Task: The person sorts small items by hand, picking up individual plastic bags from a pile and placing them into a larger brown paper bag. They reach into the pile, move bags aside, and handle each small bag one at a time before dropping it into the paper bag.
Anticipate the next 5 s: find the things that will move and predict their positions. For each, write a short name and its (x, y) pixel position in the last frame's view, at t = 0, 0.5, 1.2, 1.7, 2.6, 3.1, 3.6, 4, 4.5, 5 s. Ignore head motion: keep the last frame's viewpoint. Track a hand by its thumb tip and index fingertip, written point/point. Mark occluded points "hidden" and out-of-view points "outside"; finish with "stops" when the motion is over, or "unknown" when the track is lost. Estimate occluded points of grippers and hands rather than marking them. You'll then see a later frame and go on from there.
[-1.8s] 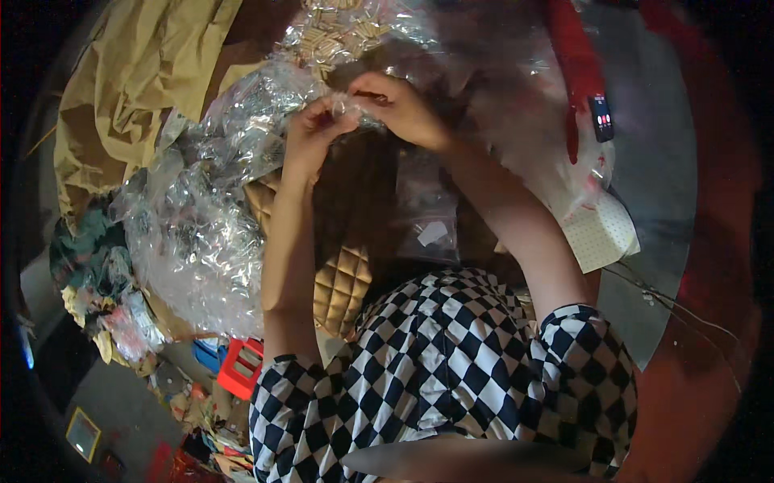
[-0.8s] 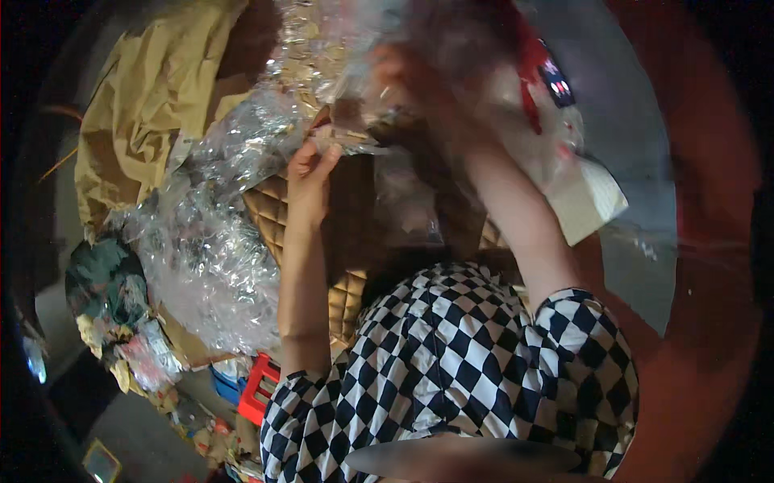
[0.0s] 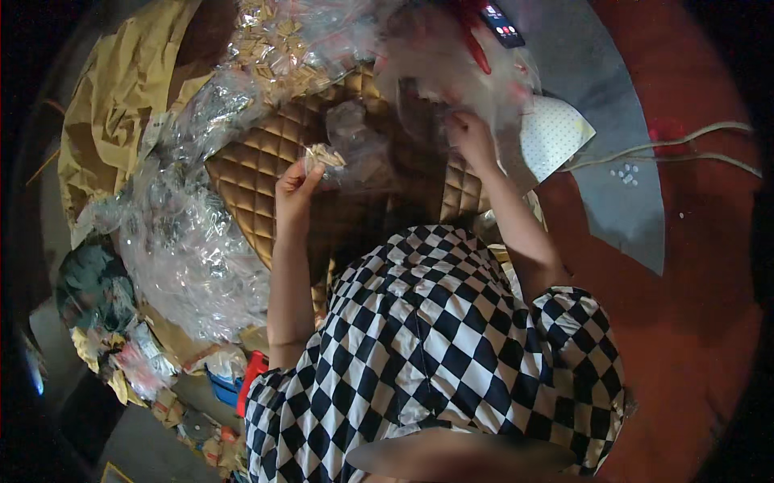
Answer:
bunch of small clear packets of dowels and hardware: (324, 157) (390, 154) (431, 147) (442, 149) (354, 146) hidden hidden hidden hidden hidden
clear zip bag of hardware: hidden hidden (208, 243) (182, 208) (337, 155) (343, 153) (358, 158) (353, 160) (354, 154) (346, 153)
left hand: (321, 169)/(324, 161) (326, 176)/(308, 158) (219, 243)/(208, 244) (184, 194)/(185, 179) (355, 173)/(369, 160) (339, 167)/(343, 151) (365, 162)/(368, 141) (362, 162)/(361, 142) (366, 143)/(356, 130) (342, 152)/(339, 147)
right hand: (448, 126)/(448, 114) (391, 166)/(383, 152) (430, 147)/(430, 137) (445, 151)/(447, 140) (374, 151)/(353, 140) (392, 143)/(386, 139) (386, 141)/(376, 130) (376, 140)/(379, 133) (385, 134)/(384, 124) (382, 142)/(376, 126)

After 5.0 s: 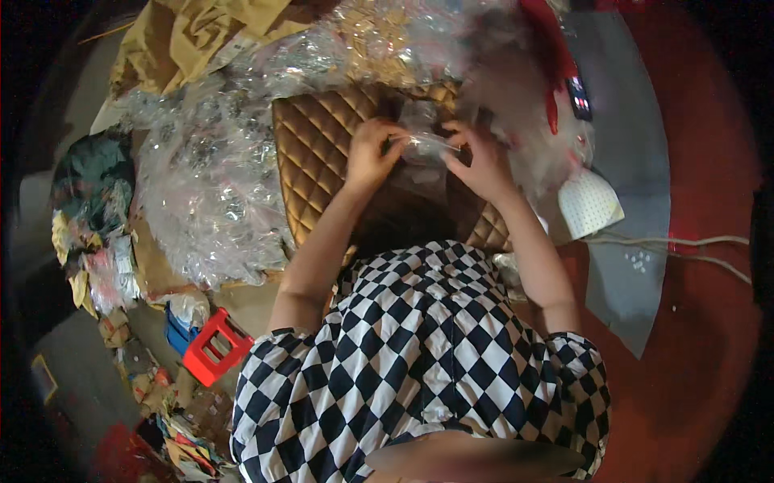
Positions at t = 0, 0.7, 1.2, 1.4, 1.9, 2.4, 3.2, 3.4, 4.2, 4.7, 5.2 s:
clear zip bag of hardware: (426, 149) (471, 200) (471, 200) (471, 200) (471, 200) (471, 200) (471, 200) (471, 200) (471, 200) (471, 200) hidden
bunch of small clear packets of dowels and hardware: hidden hidden (307, 73) (385, 95) (388, 150) (425, 164) (441, 158) (468, 174) (497, 175) (406, 133) (410, 171)
clear zip bag of hardware: hidden hidden hidden hidden hidden hidden hidden hidden (347, 153) (405, 173) (408, 174)
left hand: (405, 144)/(403, 139) (298, 70)/(298, 63) (292, 65)/(294, 65) (365, 95)/(366, 91) (377, 146)/(375, 126) (409, 157)/(418, 153) (428, 171)/(424, 145) (312, 175)/(298, 166) (300, 166)/(314, 154) (392, 178)/(399, 170) (394, 194)/(414, 185)
right hand: (449, 150)/(449, 133) (442, 179)/(437, 168) (427, 74)/(438, 66) (409, 89)/(408, 75) (524, 79)/(529, 71) (464, 169)/(466, 152) (440, 170)/(433, 152) (476, 169)/(475, 155) (497, 185)/(497, 172) (421, 131)/(421, 112) (443, 188)/(433, 174)

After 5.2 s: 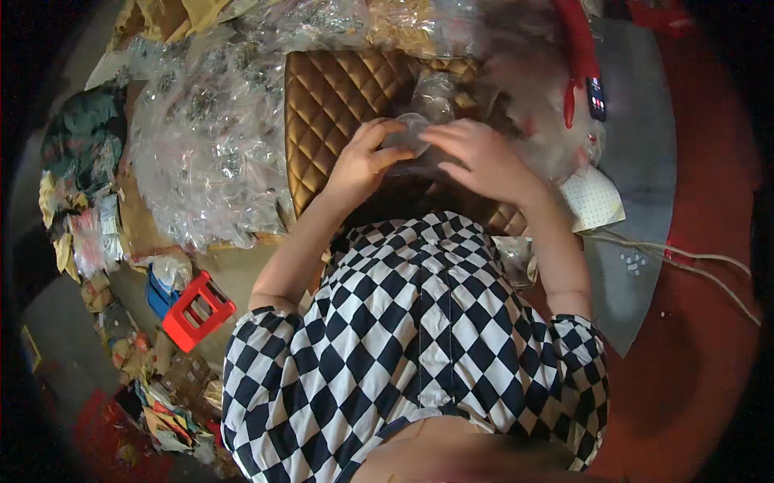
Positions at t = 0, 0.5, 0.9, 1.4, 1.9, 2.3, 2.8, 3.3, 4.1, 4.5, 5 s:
clear zip bag of hardware: (406, 140) (403, 130) (413, 138) (418, 137) (425, 143) (414, 132) (401, 128) (406, 154) stops
bunch of small clear packets of dowels and hardware: hidden hidden hidden hidden hidden hidden hidden hidden (373, 55) (367, 86) (380, 82)
left hand: (390, 160)/(412, 152) (382, 140)/(388, 118) (399, 151)/(407, 135) (411, 138)/(409, 128) (424, 134)/(422, 120) (389, 116)/(392, 112) (373, 149)/(375, 142) outside (364, 63)/(362, 54) (360, 85)/(358, 73) (374, 81)/(379, 74)
right hand: (442, 158)/(434, 142) (430, 129)/(429, 124) (433, 126)/(427, 120) (429, 122)/(431, 112) (438, 124)/(443, 115) (437, 124)/(443, 111) (426, 167)/(416, 157) (453, 58)/(451, 38) (398, 68)/(398, 38) (572, 26)/(576, 18) (514, 149)/(516, 137)

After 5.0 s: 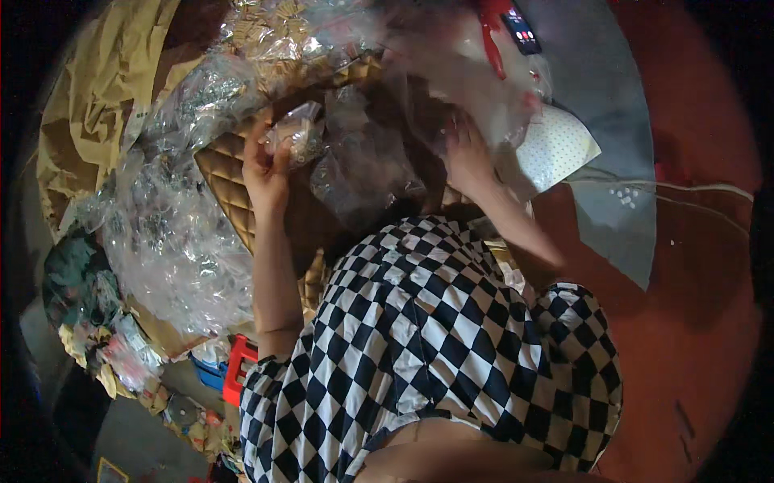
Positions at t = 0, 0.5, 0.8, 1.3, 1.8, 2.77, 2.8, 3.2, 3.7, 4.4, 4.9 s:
bunch of small clear packets of dowels and hardware: (296, 135) (364, 145) (370, 155) (346, 151) (450, 122) (423, 147) (422, 144) (381, 160) (406, 151) (358, 116) (339, 157)
clear zip bag of hardware: hidden hidden hidden hidden hidden (206, 165) (215, 163) (317, 162) (336, 164) (336, 166) (342, 166)
left hand: (290, 137)/(292, 128) (345, 164)/(342, 160) (353, 154)/(352, 156) (336, 157)/(335, 155) (245, 244)/(238, 249) (194, 184)/(194, 173) (194, 181)/(195, 170) (290, 152)/(290, 152) (310, 168)/(305, 167) (314, 184)/(319, 174) (334, 184)/(346, 172)
right hand: (452, 137)/(450, 125) (405, 122)/(387, 126) (390, 136)/(377, 136) (402, 142)/(413, 105) (443, 117)/(442, 112) (433, 140)/(430, 130) (431, 139)/(428, 129) (384, 155)/(384, 142) (410, 151)/(409, 136) (377, 115)/(377, 94) (362, 173)/(346, 164)

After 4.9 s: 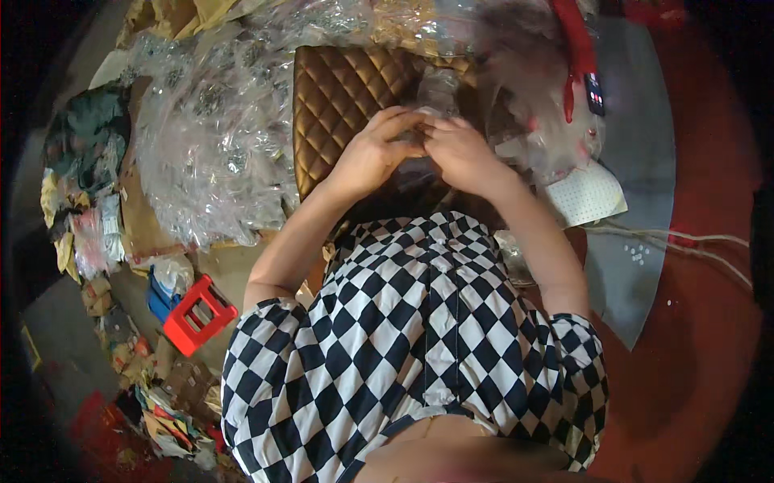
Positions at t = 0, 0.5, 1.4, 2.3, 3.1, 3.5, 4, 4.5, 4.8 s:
clear zip bag of hardware: (416, 140) (416, 123) (431, 127) (417, 115) (468, 162) stops
bunch of small clear packets of dowels and hardware: hidden hidden hidden hidden (314, 23) (403, 4) (397, 31) (407, 105) (412, 150)
left hand: (403, 154)/(422, 147) (409, 137)/(407, 118) (423, 134)/(420, 115) (351, 43)/(351, 37) outside (366, 0)/outside (361, 39)/(366, 31) (365, 117)/(370, 109) (391, 143)/(397, 115)
right hand: (431, 154)/(420, 140) (442, 127)/(437, 119) (448, 119)/(451, 113) (422, 125)/(416, 109) (487, 17)/(487, 18) (503, 18)/(501, 17) outside (543, 21)/(544, 18) (491, 149)/(497, 135)

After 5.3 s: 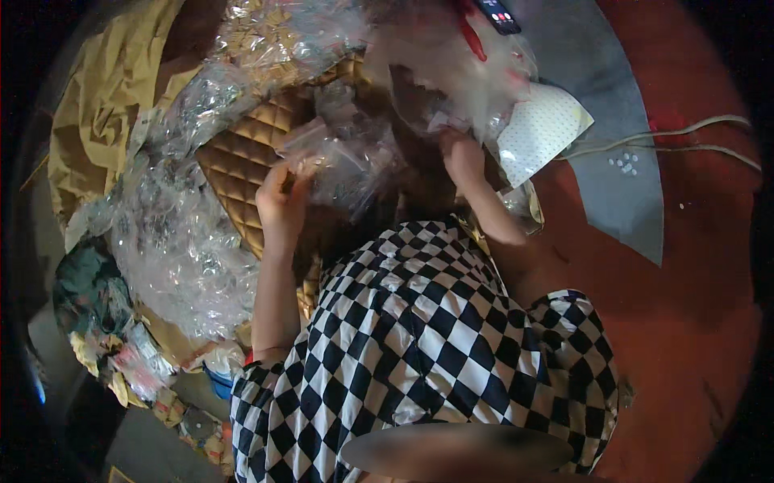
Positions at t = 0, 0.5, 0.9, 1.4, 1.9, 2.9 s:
bunch of small clear packets of dowels and hardware: (317, 153) (383, 156) (341, 169) (386, 162) (448, 146) (331, 160)
left hand: (309, 171)/(309, 162) (370, 172)/(364, 163) (356, 164)/(343, 148) (324, 194)/(324, 178) (205, 228)/(206, 220) (324, 193)/(338, 180)
right hand: (445, 140)/(449, 134) (402, 141)/(392, 139) (358, 183)/(352, 160) (401, 169)/(391, 151) (452, 150)/(455, 135) (341, 159)/(333, 146)

